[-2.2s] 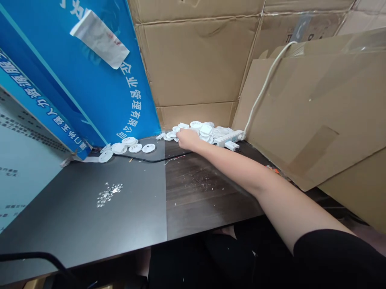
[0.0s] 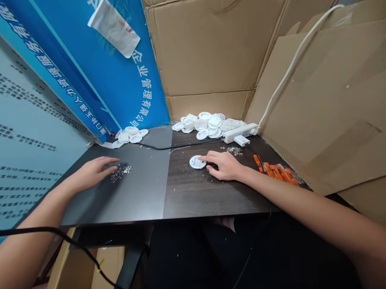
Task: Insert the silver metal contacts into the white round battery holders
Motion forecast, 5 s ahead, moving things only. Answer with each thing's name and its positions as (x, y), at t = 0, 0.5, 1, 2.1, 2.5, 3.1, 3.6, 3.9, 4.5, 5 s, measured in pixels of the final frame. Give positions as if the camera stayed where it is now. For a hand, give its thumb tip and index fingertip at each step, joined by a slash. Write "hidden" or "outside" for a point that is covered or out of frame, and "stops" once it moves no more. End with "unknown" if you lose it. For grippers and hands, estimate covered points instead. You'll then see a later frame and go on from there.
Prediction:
white round battery holder: (198, 162) (197, 163) (199, 164) (206, 168) (209, 160) (208, 162) (202, 167) stops
small silver metal contact: hidden (120, 166) (166, 152) (195, 154) (193, 153) (189, 153) (197, 161) hidden hidden hidden
left hand: (116, 166)/(119, 160) (119, 165)/(119, 167) (168, 155)/(166, 154) (196, 156)/(195, 154) (195, 163)/(200, 160) (191, 156)/(192, 151) (195, 161)/(200, 161) (196, 161)/(200, 157) (196, 162)/(200, 159) (201, 177)/(202, 162)
right hand: (208, 166)/(198, 158) (204, 158)/(199, 154) (197, 172)/(198, 158) (206, 181)/(198, 153) (207, 172)/(202, 150) (202, 177)/(203, 155) (200, 177)/(199, 159) stops

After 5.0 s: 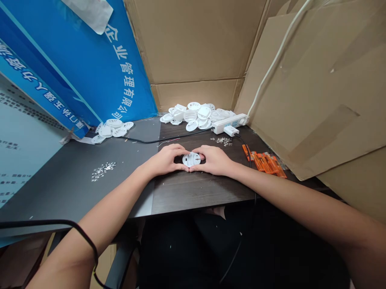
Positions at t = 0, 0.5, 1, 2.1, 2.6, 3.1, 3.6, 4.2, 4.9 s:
white round battery holder: (191, 160) (192, 159) (192, 151) (199, 155) (190, 144) (191, 144) (189, 151) stops
left hand: (191, 171)/(192, 155) (189, 170)/(191, 157) (196, 164)/(195, 149) (189, 155)/(190, 151) (199, 160)/(193, 140) (195, 160)/(194, 142) (196, 165)/(194, 141) (196, 167)/(196, 148) (196, 165)/(195, 149)
right hand: (189, 170)/(190, 155) (189, 171)/(191, 157) (190, 164)/(189, 146) (199, 155)/(200, 151) (192, 142)/(203, 146) (195, 143)/(201, 144) (191, 155)/(198, 155) (214, 138)/(213, 139) (211, 137)/(205, 136)

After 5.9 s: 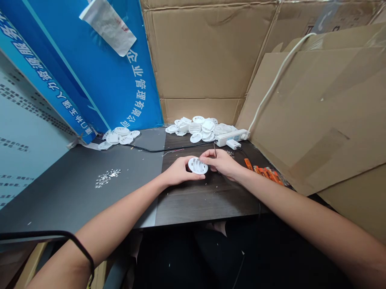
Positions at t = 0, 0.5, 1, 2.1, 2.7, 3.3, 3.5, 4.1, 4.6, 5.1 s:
small thin screwdriver: (215, 158) (215, 159) (216, 160) hidden (219, 164) (211, 162) (210, 163) (208, 164) stops
left hand: (206, 178)/(199, 168) (206, 178)/(198, 169) (206, 177)/(202, 167) (208, 181)/(203, 168) (208, 183)/(205, 170) (204, 179)/(203, 166) (204, 182)/(203, 169) (204, 179)/(200, 171) (203, 176)/(201, 174) (204, 178)/(195, 178)
right hand: (197, 159)/(201, 160) (198, 157)/(201, 159) (198, 158)/(201, 160) (203, 162)/(204, 161) (201, 165)/(206, 162) (209, 161)/(201, 161) (208, 163)/(199, 160) (206, 164)/(195, 161) stops

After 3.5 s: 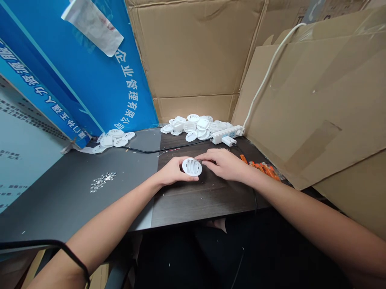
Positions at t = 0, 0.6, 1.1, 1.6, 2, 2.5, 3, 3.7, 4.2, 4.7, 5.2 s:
small thin screwdriver: (205, 161) (203, 162) (203, 163) (202, 164) (202, 165) (203, 165) (203, 167) (202, 170) (202, 169) (202, 170) (203, 173)
left hand: (199, 181)/(198, 168) (198, 178)/(195, 170) (197, 175)/(196, 173) (198, 177)/(190, 178) (197, 178)/(191, 178) (197, 179)/(193, 178) (197, 180)/(193, 179) (197, 183)/(191, 181) (196, 181)/(192, 178) stops
right hand: (203, 161)/(193, 160) (201, 162)/(190, 161) (201, 165)/(190, 163) (202, 164)/(189, 163) (201, 165)/(188, 165) (202, 165)/(190, 165) (204, 166)/(189, 166) (203, 170)/(193, 173) (206, 167)/(192, 169) (206, 168)/(193, 171) (207, 170)/(195, 172)

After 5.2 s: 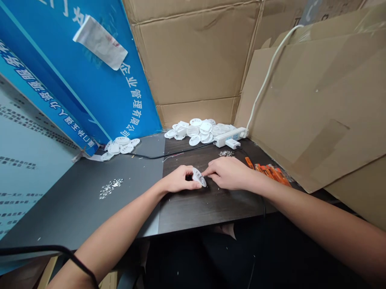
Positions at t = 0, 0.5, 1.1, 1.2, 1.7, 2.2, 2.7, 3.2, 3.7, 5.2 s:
white round battery holder: (198, 177) (199, 177) (200, 170) (201, 170) (202, 167) (202, 168) (194, 167) (163, 129) hidden (150, 143)
white round battery holder: hidden hidden hidden hidden hidden hidden hidden hidden (187, 123) (203, 164)
small thin screwdriver: (208, 176) (209, 175) (215, 159) (214, 158) hidden hidden hidden (200, 176) (200, 176) hidden
left hand: (203, 186)/(199, 183) (203, 188)/(198, 183) (206, 185)/(207, 163) (204, 183)/(205, 156) (197, 170)/(196, 166) (196, 170)/(198, 168) (188, 162)/(189, 161) (165, 131)/(166, 127) (188, 127)/(189, 121) (202, 173)/(204, 152)
right hand: (212, 173)/(200, 176) (213, 173)/(200, 175) (206, 165)/(205, 164) (204, 165)/(205, 163) (207, 165)/(201, 161) (207, 167)/(201, 164) (201, 170)/(198, 158) (198, 177)/(197, 171) (199, 176)/(197, 171) (203, 156)/(201, 155)

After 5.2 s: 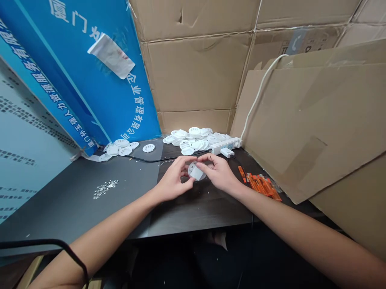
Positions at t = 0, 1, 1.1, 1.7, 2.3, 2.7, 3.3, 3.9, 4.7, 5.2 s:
white round battery holder: (196, 171) (171, 157) (169, 152) (160, 149) (175, 162) (175, 165) stops
small thin screwdriver: hidden (208, 170) (198, 172) (201, 181) (204, 191) (203, 204) hidden hidden hidden hidden
left hand: (194, 180)/(197, 160) (172, 160)/(174, 153) (169, 157)/(170, 150) (161, 153)/(162, 145) (173, 163)/(175, 153) (175, 164)/(174, 156) (189, 213)/(197, 199) (187, 216)/(196, 204) (185, 214)/(192, 200) (187, 213)/(191, 207)
right hand: (197, 164)/(195, 162) (206, 169)/(209, 167) (195, 176)/(199, 174) (164, 194)/(168, 171) (204, 193)/(199, 183) (210, 207)/(201, 201) (205, 220)/(198, 198) (201, 218)/(198, 202) (199, 211)/(195, 200) (198, 208)/(196, 200)

